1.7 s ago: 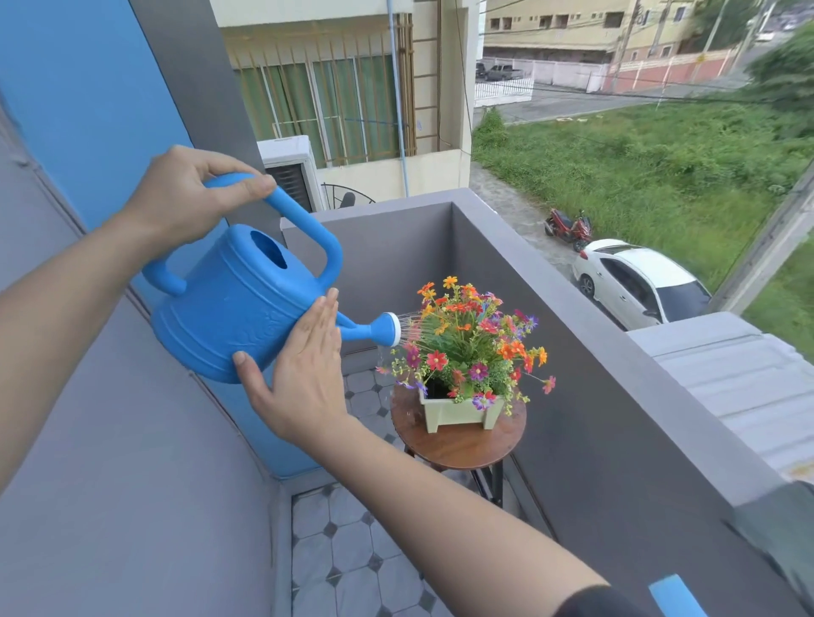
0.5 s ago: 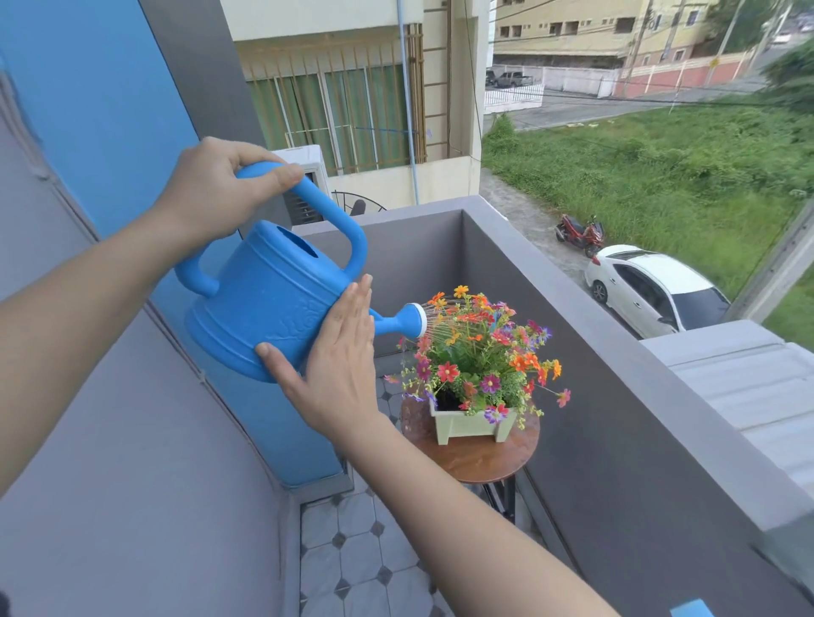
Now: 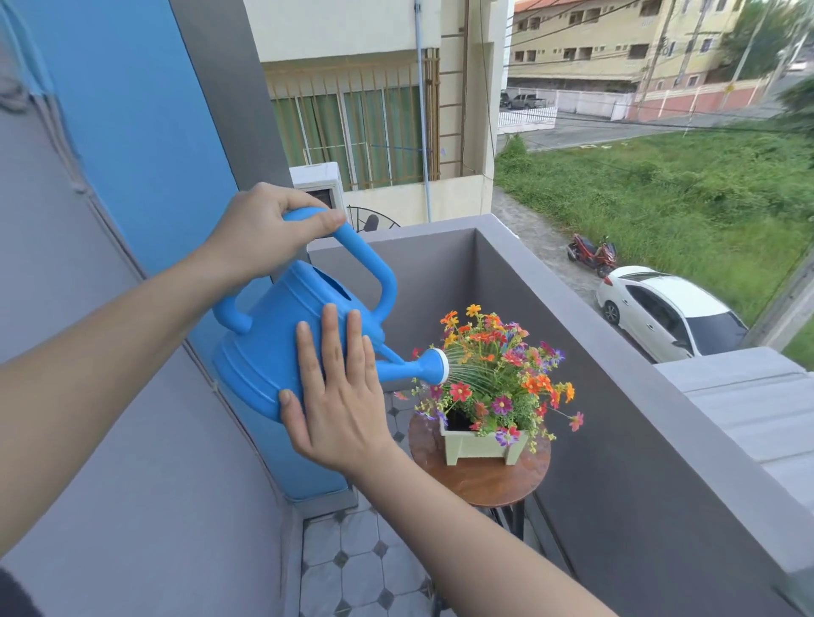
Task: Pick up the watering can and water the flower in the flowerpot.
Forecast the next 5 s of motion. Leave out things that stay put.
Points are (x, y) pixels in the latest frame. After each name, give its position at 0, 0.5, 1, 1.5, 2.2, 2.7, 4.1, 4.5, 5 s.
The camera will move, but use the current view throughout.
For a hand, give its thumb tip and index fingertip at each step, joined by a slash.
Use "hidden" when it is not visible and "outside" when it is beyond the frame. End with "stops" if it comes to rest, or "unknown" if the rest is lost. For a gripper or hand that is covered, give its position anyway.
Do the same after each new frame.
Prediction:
blue watering can: (299, 337) (297, 330) (313, 325) (324, 327) (333, 317) (317, 316) (358, 330) (350, 321) (370, 337)
left hand: (345, 206)/(340, 220) (345, 203)/(343, 216) (361, 200)/(358, 215) (378, 204)/(376, 218) (380, 186)/(374, 202) (381, 189)/(375, 204) (428, 205)/(425, 216) (416, 192)/(404, 209) (386, 199)/(386, 215)
right hand: (290, 379)/(314, 315) (287, 373)/(313, 306) (307, 365)/(332, 300) (313, 369)/(341, 304) (332, 348)/(351, 288) (310, 350)/(336, 288) (355, 368)/(378, 305) (357, 358)/(376, 295) (375, 370)/(398, 304)

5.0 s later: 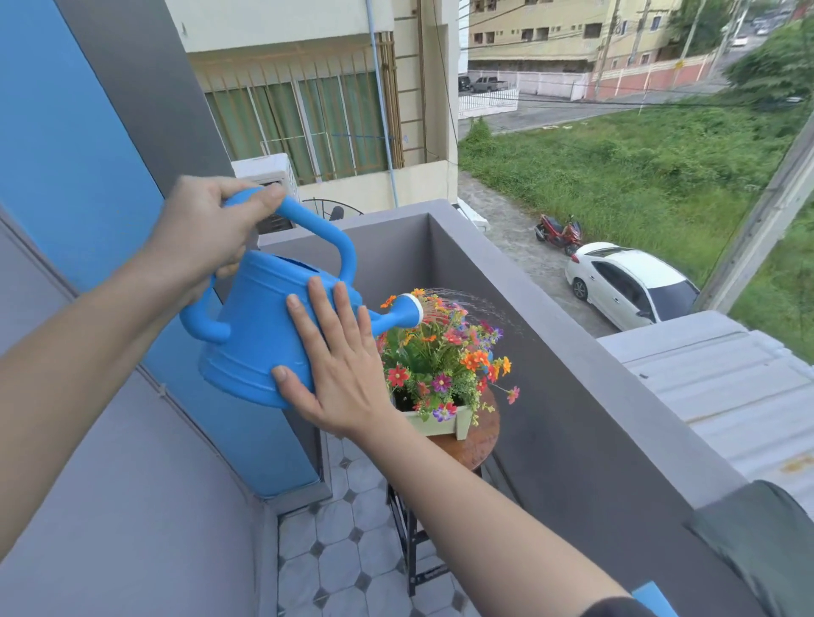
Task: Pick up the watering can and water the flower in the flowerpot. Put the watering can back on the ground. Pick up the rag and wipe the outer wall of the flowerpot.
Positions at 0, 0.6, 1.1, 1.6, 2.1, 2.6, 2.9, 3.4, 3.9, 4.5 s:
blue watering can: (276, 324) (301, 378) (218, 428) (243, 509) (309, 557) (316, 563) stops
left hand: (275, 185)/(277, 201) (238, 330)/(246, 344) (159, 414)/(163, 453) (220, 532)/(221, 562) (302, 569)/(304, 586) (310, 582)/(317, 595) (300, 589)/(300, 584) (205, 493)/(202, 486) (297, 313)/(302, 293) (745, 470)/(716, 434)
right hand: (284, 358)/(303, 290) (311, 387)/(352, 334) (234, 439)/(271, 385) (255, 524)/(274, 482) (318, 562)/(327, 531) (325, 570)/(331, 540) (318, 571)/(325, 540) (226, 474)/(248, 436) (379, 323)/(410, 289) outside

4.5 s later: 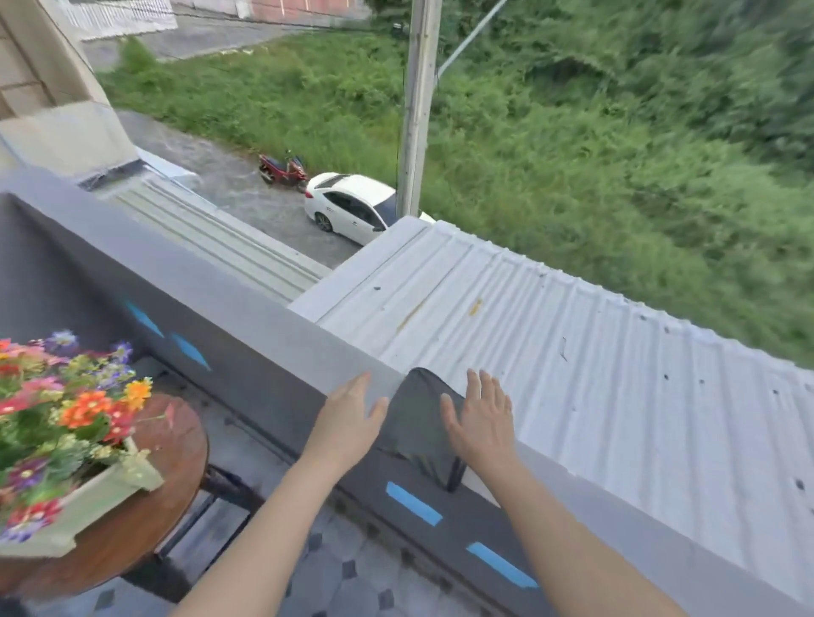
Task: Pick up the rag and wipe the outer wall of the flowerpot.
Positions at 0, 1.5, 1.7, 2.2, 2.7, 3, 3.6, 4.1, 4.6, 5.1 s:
dark gray rag: (420, 426) outside outside (48, 608) (74, 589) (6, 593) hidden hidden hidden hidden
pale green flowerpot with colorful flowers: (57, 452) (57, 452) (57, 452) (72, 441) (74, 433) (23, 423) hidden hidden hidden hidden
left hand: (384, 392)/(366, 366) outside outside (53, 554)/(8, 552) (67, 533)/(43, 539) outside unknown
right hand: (446, 393)/(474, 369) (156, 551)/(176, 517) (114, 565)/(148, 521) (120, 494)/(151, 477) (127, 483)/(152, 461) (92, 475)/(117, 470) unknown

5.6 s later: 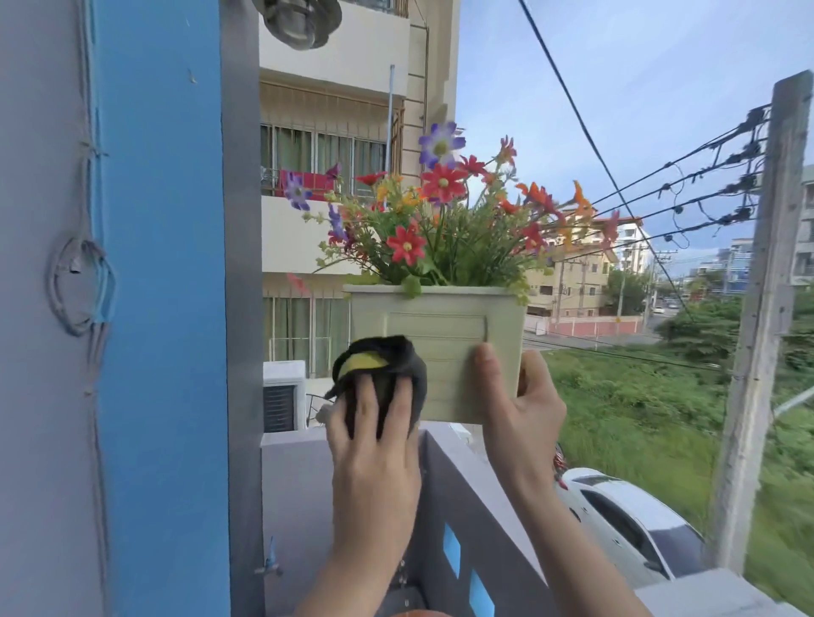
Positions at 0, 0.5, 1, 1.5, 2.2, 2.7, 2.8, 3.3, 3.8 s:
dark gray rag: (378, 375) (397, 411) (404, 407) (401, 376) (375, 411) (352, 402) (353, 409) (351, 395) (381, 377)
pale green flowerpot with colorful flowers: (435, 290) (471, 306) (478, 338) (482, 325) (472, 324) (437, 307) (428, 305) (428, 309) (454, 309)
left hand: (404, 420)/(400, 376) (406, 414)/(417, 367) (400, 404)/(404, 357) (392, 382)/(391, 327) (374, 376)/(380, 356) (380, 375)/(361, 356) (375, 374)/(358, 364) (380, 376)/(350, 357) (397, 416)/(387, 368)
right hand: (488, 352)/(495, 388) (523, 363)/(508, 363) (535, 391)/(516, 388) (543, 384)/(513, 381) (549, 381)/(514, 376) (520, 363)/(466, 408) (512, 359)/(453, 393) (459, 377)/(462, 351) (493, 377)/(484, 357)

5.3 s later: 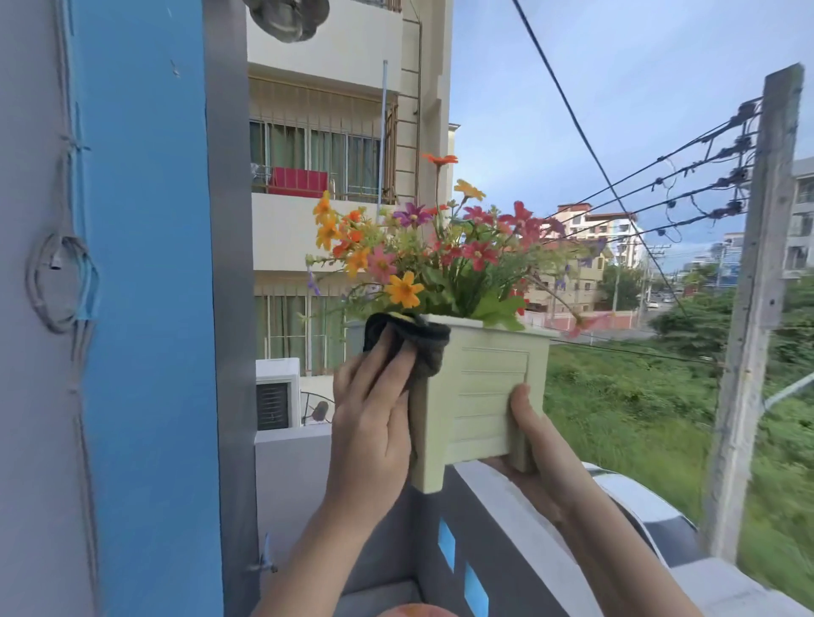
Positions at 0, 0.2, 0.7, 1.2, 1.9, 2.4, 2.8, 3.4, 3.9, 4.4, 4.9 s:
dark gray rag: (407, 350) (379, 354) (397, 351) (350, 361) (341, 429) (335, 386) (387, 382) (371, 343) (395, 337) (397, 343) (400, 329)
pale green flowerpot with colorful flowers: (452, 324) (450, 325) (446, 327) (436, 321) (402, 290) (412, 283) (458, 268) (475, 269) (488, 278) (483, 290) (470, 315)
left hand: (394, 373)/(402, 325) (376, 363)/(382, 321) (382, 371)/(392, 329) (356, 367)/(343, 331) (362, 370)/(350, 361) (369, 356)/(338, 351) (394, 424)/(402, 380) (362, 400)/(394, 356) (406, 371)/(401, 328) (397, 350)/(389, 305) (403, 341)/(401, 292)
right hand: (515, 388)/(474, 384) (512, 392)/(473, 390) (512, 397)/(467, 391) (511, 387)/(467, 379) (519, 375)/(472, 369) (482, 355)/(463, 338) (496, 359)/(499, 331) (505, 365)/(512, 330) (531, 360)/(525, 343) (552, 387)/(514, 362) (540, 406)/(503, 381)

